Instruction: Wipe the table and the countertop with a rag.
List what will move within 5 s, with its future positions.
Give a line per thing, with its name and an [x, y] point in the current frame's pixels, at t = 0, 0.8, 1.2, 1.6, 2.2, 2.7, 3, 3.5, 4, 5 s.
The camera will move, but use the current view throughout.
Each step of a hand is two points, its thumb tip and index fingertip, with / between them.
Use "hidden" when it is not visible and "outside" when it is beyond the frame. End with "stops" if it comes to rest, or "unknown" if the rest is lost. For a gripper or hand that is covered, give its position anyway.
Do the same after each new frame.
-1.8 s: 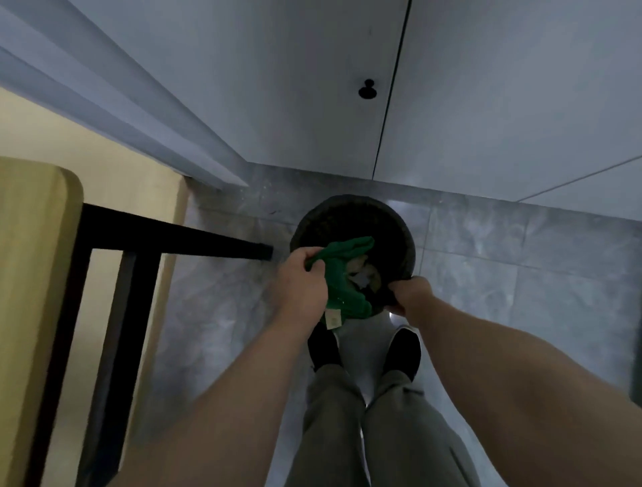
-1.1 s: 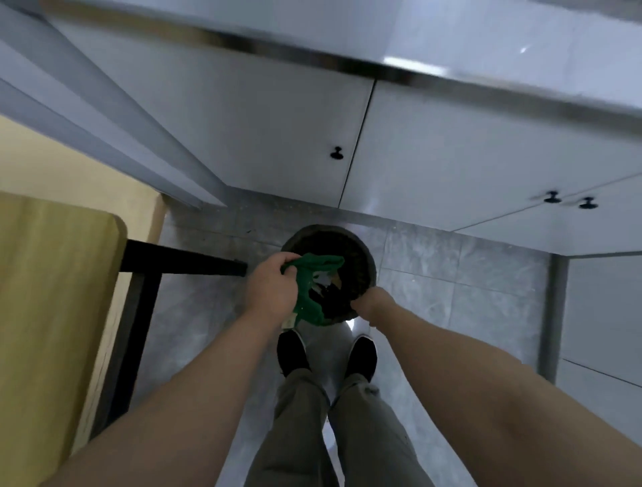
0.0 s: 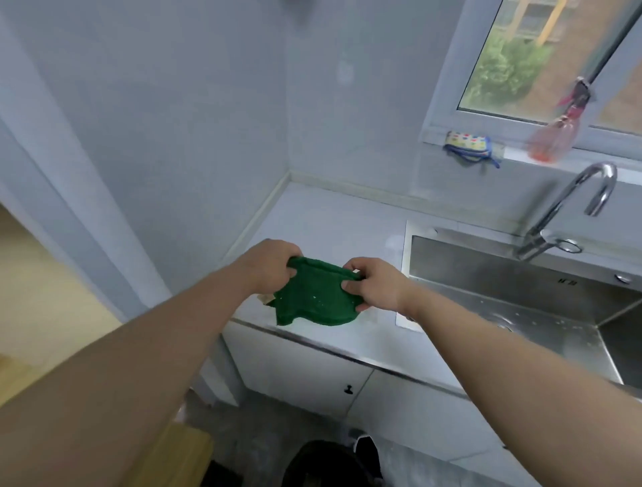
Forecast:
green rag: [317, 292] [318, 189] [317, 179] [311, 185] [306, 188] [298, 207] [288, 223] [276, 245] [272, 265] [249, 256]
left hand: [293, 268]/[299, 267] [301, 187]/[302, 188] [303, 176]/[306, 174] [307, 182]/[304, 182] [295, 182]/[298, 183] [285, 202]/[284, 201] [275, 221]/[273, 220] [260, 243]/[257, 244] [257, 265]/[252, 267] [231, 262]/[229, 263]
right hand: [345, 283]/[342, 284] [329, 194]/[328, 194] [330, 186]/[327, 183] [325, 192]/[325, 190] [319, 193]/[320, 193] [308, 211]/[309, 210] [300, 231]/[301, 228] [291, 250]/[290, 250] [288, 267]/[285, 267] [265, 245]/[251, 248]

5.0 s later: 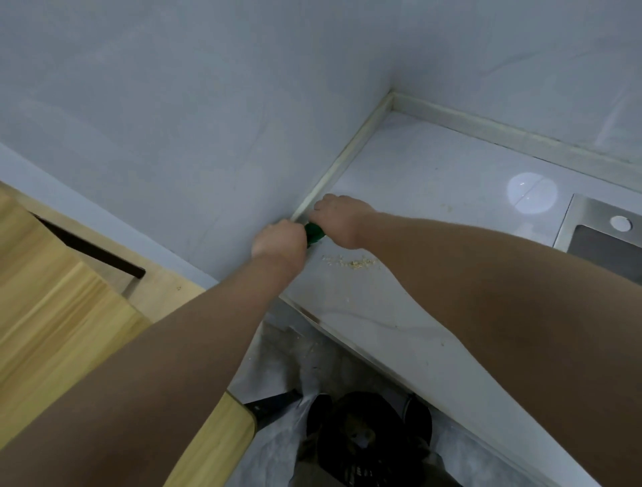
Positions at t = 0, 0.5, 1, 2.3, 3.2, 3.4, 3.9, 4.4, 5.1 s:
green rag: [313, 233] [299, 243] [293, 255] [406, 318] [413, 287] [417, 247] [534, 174] [572, 171] [534, 177]
left hand: [288, 242]/[288, 239] [284, 262]/[287, 267] [279, 272]/[283, 268] [392, 326]/[390, 339] [407, 296]/[398, 281] [406, 250]/[397, 239] [506, 163]/[504, 168] [541, 163]/[536, 171] [510, 170]/[512, 175]
right hand: [335, 221]/[318, 220] [325, 234]/[310, 238] [315, 241]/[303, 244] [421, 290]/[406, 297] [457, 256]/[436, 269] [466, 226]/[448, 240] [578, 183]/[557, 185] [592, 185]/[581, 180] [553, 192]/[547, 193]

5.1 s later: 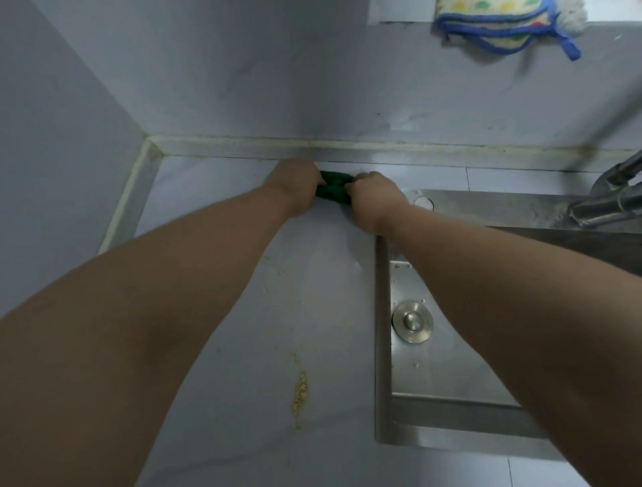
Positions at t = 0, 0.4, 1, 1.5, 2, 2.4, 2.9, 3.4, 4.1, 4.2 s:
green rag: [335, 187] [327, 230] [324, 336] [320, 399] [318, 429] [306, 406] [260, 219] [263, 154] [269, 168] [266, 174]
left hand: [310, 188]/[317, 189] [295, 234]/[307, 235] [282, 339]/[291, 342] [275, 401]/[284, 402] [270, 429]/[278, 432] [254, 397]/[261, 404] [217, 219]/[228, 228] [232, 162]/[247, 163] [252, 177]/[259, 172] [247, 181]/[257, 175]
right hand: [356, 197]/[354, 198] [352, 240]/[350, 239] [356, 350]/[345, 347] [358, 416]/[343, 408] [357, 452]/[346, 447] [361, 411]/[348, 420] [308, 217]/[296, 226] [292, 160]/[284, 158] [272, 176]/[281, 171] [271, 182]/[279, 176]

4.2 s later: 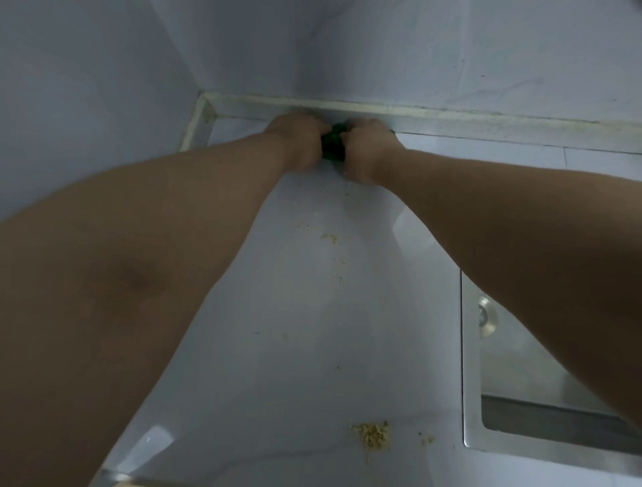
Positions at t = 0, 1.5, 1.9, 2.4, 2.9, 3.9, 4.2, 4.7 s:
green rag: [333, 143] [324, 355] [332, 380] [274, 332] [229, 346] [395, 383] [318, 355] [173, 311]
left hand: [313, 149]/[321, 144] [292, 368]/[304, 354] [297, 393]/[301, 391] [228, 358]/[233, 363] [199, 389]/[203, 392] [379, 435]/[371, 435] [282, 395]/[277, 421] [149, 357]/[152, 346]
right hand: [339, 153]/[345, 146] [351, 360]/[330, 341] [364, 384]/[346, 377] [316, 320]/[287, 326] [263, 327]/[250, 327] [420, 352]/[393, 353] [349, 315]/[319, 323] [200, 287]/[189, 289]

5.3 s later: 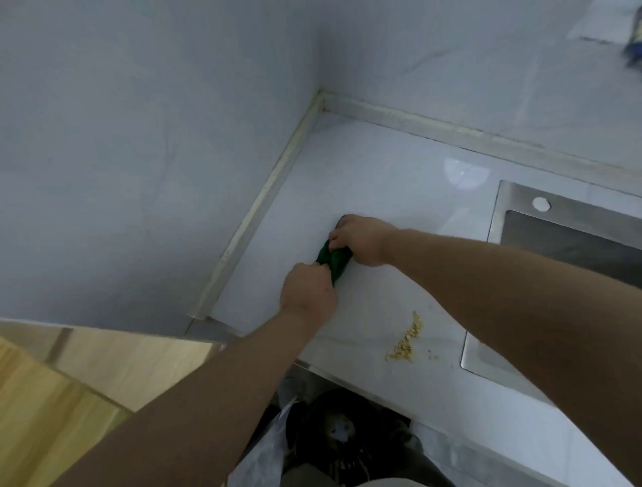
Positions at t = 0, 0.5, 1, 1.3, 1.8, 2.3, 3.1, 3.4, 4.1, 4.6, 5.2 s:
green rag: [334, 259] [423, 306] [428, 318] [423, 328] [417, 346] [411, 351] [411, 356] [407, 383] [396, 461] [382, 472] [374, 468]
left hand: [322, 276]/[321, 280] [402, 326]/[399, 327] [401, 318]/[397, 324] [394, 314]/[398, 321] [393, 336]/[398, 345] [390, 348]/[406, 343] [386, 354]/[405, 354] [377, 377]/[404, 378] [368, 456]/[395, 449] [350, 472]/[373, 447] [360, 464]/[361, 469]
right hand: [347, 248]/[329, 246] [448, 297]/[418, 291] [459, 325]/[429, 309] [447, 346]/[433, 334] [442, 360]/[437, 361] [437, 367]/[437, 367] [437, 371]/[435, 369] [439, 395]/[430, 397] outside/[406, 477] outside/[400, 464] [410, 467]/[417, 450]

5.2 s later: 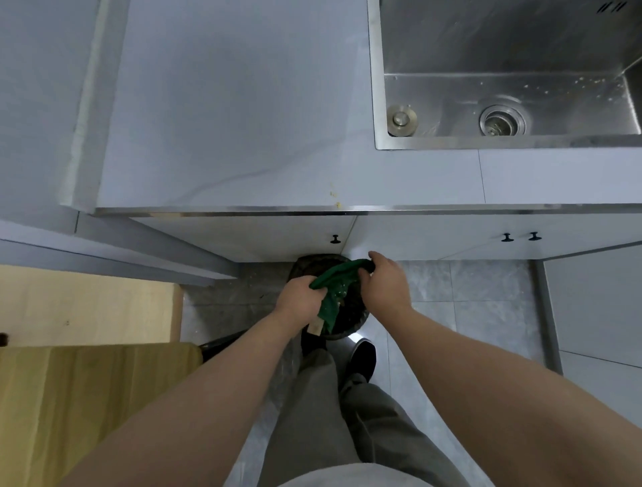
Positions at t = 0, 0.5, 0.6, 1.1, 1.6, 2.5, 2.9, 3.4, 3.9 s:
green rag: [337, 286] [311, 286] [305, 286] [306, 288] [298, 283] [341, 288] [360, 256] [331, 136] [341, 196]
left hand: [324, 288]/[327, 293] [313, 292]/[315, 283] [311, 291]/[315, 283] [306, 295]/[308, 289] [306, 298]/[308, 286] [320, 296]/[338, 286] [335, 237]/[365, 235] [284, 139]/[321, 133] [305, 200]/[321, 207]
right hand: [366, 268]/[370, 257] [321, 285]/[329, 276] [318, 280]/[324, 269] [322, 289]/[320, 284] [314, 277]/[314, 275] [356, 306]/[373, 254] [388, 275]/[402, 265] [372, 130]/[357, 126] [375, 200]/[354, 207]

